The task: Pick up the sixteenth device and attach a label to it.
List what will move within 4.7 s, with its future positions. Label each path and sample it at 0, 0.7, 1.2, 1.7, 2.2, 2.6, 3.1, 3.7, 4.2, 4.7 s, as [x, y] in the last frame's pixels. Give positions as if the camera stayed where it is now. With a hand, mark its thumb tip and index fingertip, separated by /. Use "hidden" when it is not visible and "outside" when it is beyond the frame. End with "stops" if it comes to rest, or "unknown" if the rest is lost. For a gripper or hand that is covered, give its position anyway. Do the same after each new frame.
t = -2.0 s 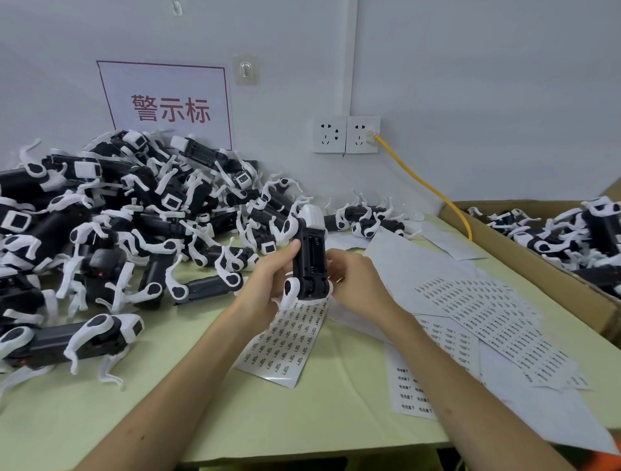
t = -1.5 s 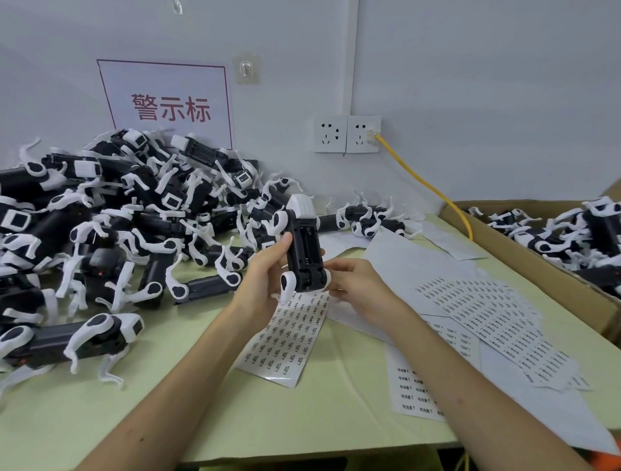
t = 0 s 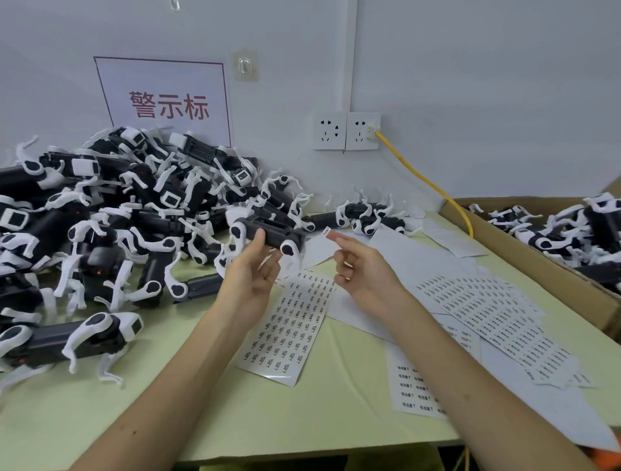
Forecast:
small white printed label: [326, 231] [288, 230] [283, 234] [282, 234] [286, 232] [288, 232] [285, 234] [286, 234] [279, 229] [299, 240]
left hand: [266, 233]/[272, 238] [278, 236]/[286, 235] [282, 239]/[280, 242] [281, 238]/[276, 245] [282, 237]/[278, 241] [281, 238]/[279, 241] [284, 238]/[274, 245] [285, 236]/[276, 246] [263, 234]/[295, 236] [273, 243]/[284, 235]
right hand: [334, 241]/[325, 237] [299, 270]/[281, 236] [293, 275]/[275, 240] [291, 279]/[274, 243] [293, 277]/[277, 238] [293, 275]/[279, 237] [289, 277]/[276, 240] [291, 277]/[277, 240] [299, 254]/[272, 236] [317, 207]/[293, 213]

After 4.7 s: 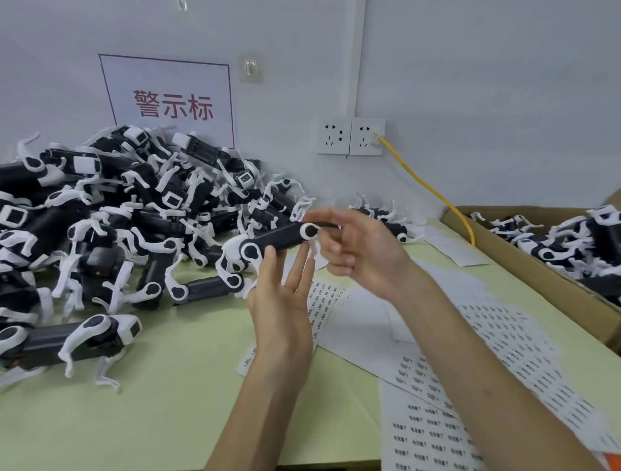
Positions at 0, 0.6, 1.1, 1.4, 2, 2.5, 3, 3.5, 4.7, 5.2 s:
black and white robot dog toy: [275, 240] [276, 262] [295, 268] [296, 270] [293, 273] [283, 275] [281, 274] [277, 275] [275, 281] [253, 289]
small white printed label: [304, 245] [332, 260] [319, 270] [320, 274] [319, 278] [310, 281] [307, 282] [304, 282] hidden hidden
left hand: [278, 248]/[288, 240] [294, 269]/[301, 276] [307, 277]/[327, 313] [314, 277]/[326, 306] [318, 284]/[318, 305] [305, 284]/[304, 309] [301, 284]/[294, 308] [295, 287]/[289, 307] [304, 290]/[302, 314] [267, 292]/[276, 296]
right hand: [324, 213]/[299, 218] [354, 283]/[324, 270] [341, 294]/[311, 280] [340, 295]/[315, 284] [336, 298]/[311, 286] [332, 300]/[304, 293] [329, 302]/[296, 292] [329, 302]/[294, 293] [337, 305]/[313, 298] [332, 299]/[312, 312]

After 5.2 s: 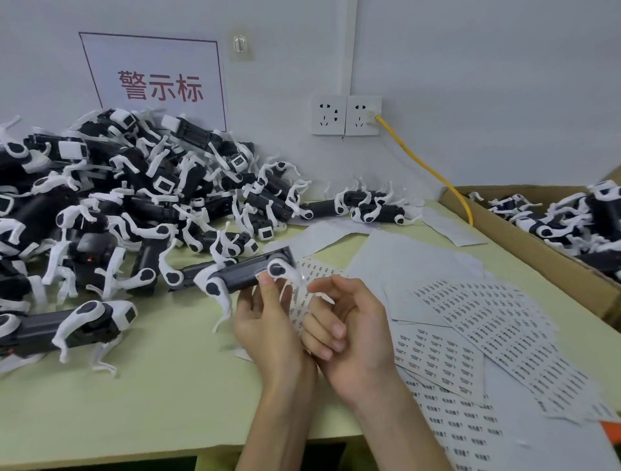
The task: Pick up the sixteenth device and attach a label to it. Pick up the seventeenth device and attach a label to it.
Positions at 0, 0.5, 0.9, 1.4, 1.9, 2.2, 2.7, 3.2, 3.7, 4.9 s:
black and white robot dog toy: [247, 272] [258, 264] [326, 232] [576, 144] [620, 213] stops
black and white robot dog toy: [196, 273] [196, 273] [196, 273] [196, 273] [196, 273] [196, 273] [178, 273] [249, 233] [280, 235] [307, 229]
left hand: [262, 275]/[272, 278] [273, 271]/[267, 268] [335, 249]/[331, 238] [305, 251]/[319, 262] [278, 254]/[273, 226] [242, 255]/[255, 234] [229, 265]/[240, 241] [222, 205]/[226, 199] [231, 217]/[263, 215] [298, 236]/[311, 227]
right hand: [328, 279]/[308, 292] [343, 216]/[334, 222] [326, 252]/[318, 229] [619, 137]/[550, 155] [422, 199]/[409, 193] [360, 226]/[350, 225] [361, 236]/[348, 236] [303, 263]/[304, 225] [292, 267]/[307, 210] [304, 251]/[314, 256]

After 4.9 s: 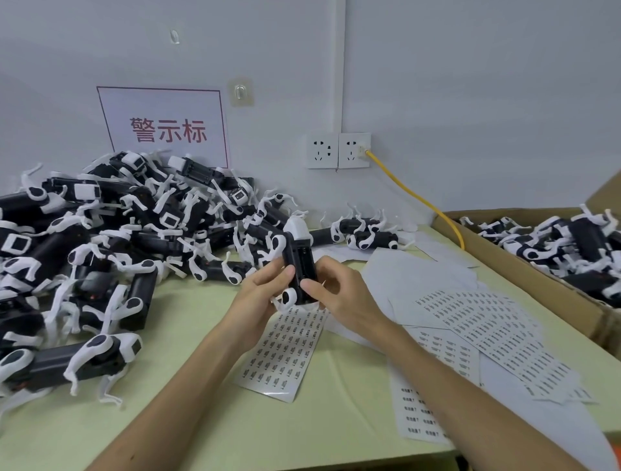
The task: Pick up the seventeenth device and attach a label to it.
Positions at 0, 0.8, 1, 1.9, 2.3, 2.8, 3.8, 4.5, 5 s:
black and white robot dog toy: [301, 262] [303, 268] [276, 255] [274, 254] [273, 254] [271, 253] [290, 262] stops
long sheet of printed stickers: [284, 347] [284, 347] [284, 347] [289, 339] [299, 344] [301, 346] [310, 352] [311, 349] [320, 342]
left hand: [295, 266]/[307, 257] [295, 274]/[309, 265] [274, 257]/[290, 259] [263, 251]/[287, 254] [264, 250]/[287, 253] [263, 250]/[284, 251] [283, 262]/[300, 263] stops
right hand: [300, 280]/[310, 284] [309, 263]/[304, 281] [319, 261]/[312, 269] [320, 284]/[316, 275] [294, 308]/[301, 286] [292, 306]/[301, 288] [308, 306]/[306, 309] [309, 301]/[316, 316] [311, 298]/[322, 316]

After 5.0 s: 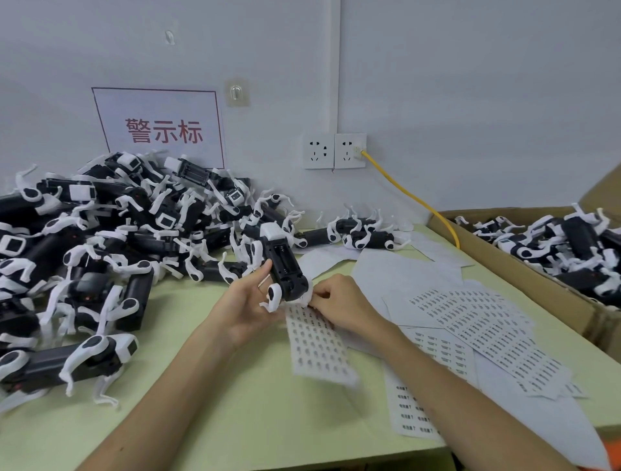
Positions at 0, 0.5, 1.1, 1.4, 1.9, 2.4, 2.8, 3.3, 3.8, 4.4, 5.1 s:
black and white robot dog toy: [283, 263] [286, 263] [285, 262] [286, 263] [278, 261] [254, 252] [257, 247] [268, 255] [269, 255] [264, 252] [289, 261]
long sheet of printed stickers: [316, 341] [322, 352] [323, 353] [324, 353] [290, 344] [247, 331] [252, 347] stops
left hand: [278, 263]/[293, 261] [280, 263]/[295, 263] [276, 260]/[297, 262] [277, 262]/[298, 264] [269, 258]/[284, 263] [244, 243]/[256, 249] [249, 241]/[278, 243] [263, 249]/[284, 251] [265, 249]/[285, 250] [259, 247]/[278, 247] [274, 257]/[295, 262]
right hand: [307, 298]/[318, 315] [308, 306]/[307, 309] [307, 304]/[309, 312] [306, 299]/[303, 304] [322, 280]/[322, 290] [316, 276]/[317, 284] [302, 271]/[308, 290] [297, 278]/[299, 301] [302, 275]/[303, 298] [303, 275]/[311, 301] [304, 285]/[305, 289]

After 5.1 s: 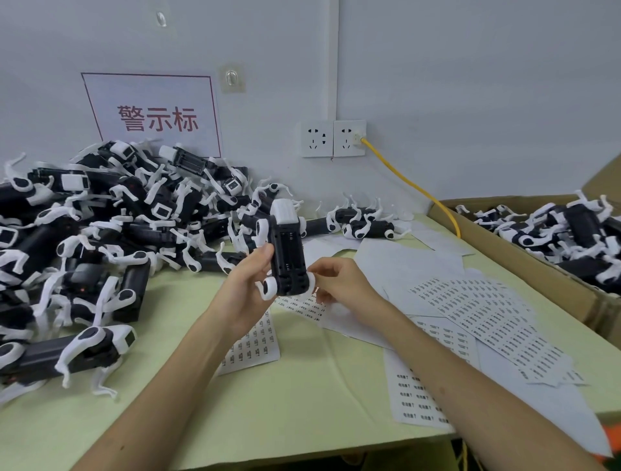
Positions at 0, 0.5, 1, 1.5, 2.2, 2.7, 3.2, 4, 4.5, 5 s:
black and white robot dog toy: [288, 251] [303, 263] [300, 256] [281, 253] [254, 249] [286, 229] [282, 228] [278, 229] stops
small white printed label: hidden hidden hidden [317, 255] [304, 222] [303, 223] [296, 235] stops
left hand: [273, 247]/[294, 251] [290, 256]/[311, 257] [287, 252]/[305, 252] [276, 252]/[282, 240] [256, 243]/[255, 249] [291, 227]/[300, 233] [287, 227]/[301, 236] [295, 232]/[308, 240] [296, 239]/[304, 242] [296, 240]/[296, 242]
right hand: [304, 275]/[304, 279] [304, 278]/[304, 281] [310, 283]/[305, 283] [317, 257]/[319, 259] [319, 242]/[302, 226] [318, 243]/[297, 229] [307, 251]/[290, 238] [302, 248]/[288, 237] [301, 251]/[287, 239] [300, 251]/[286, 242]

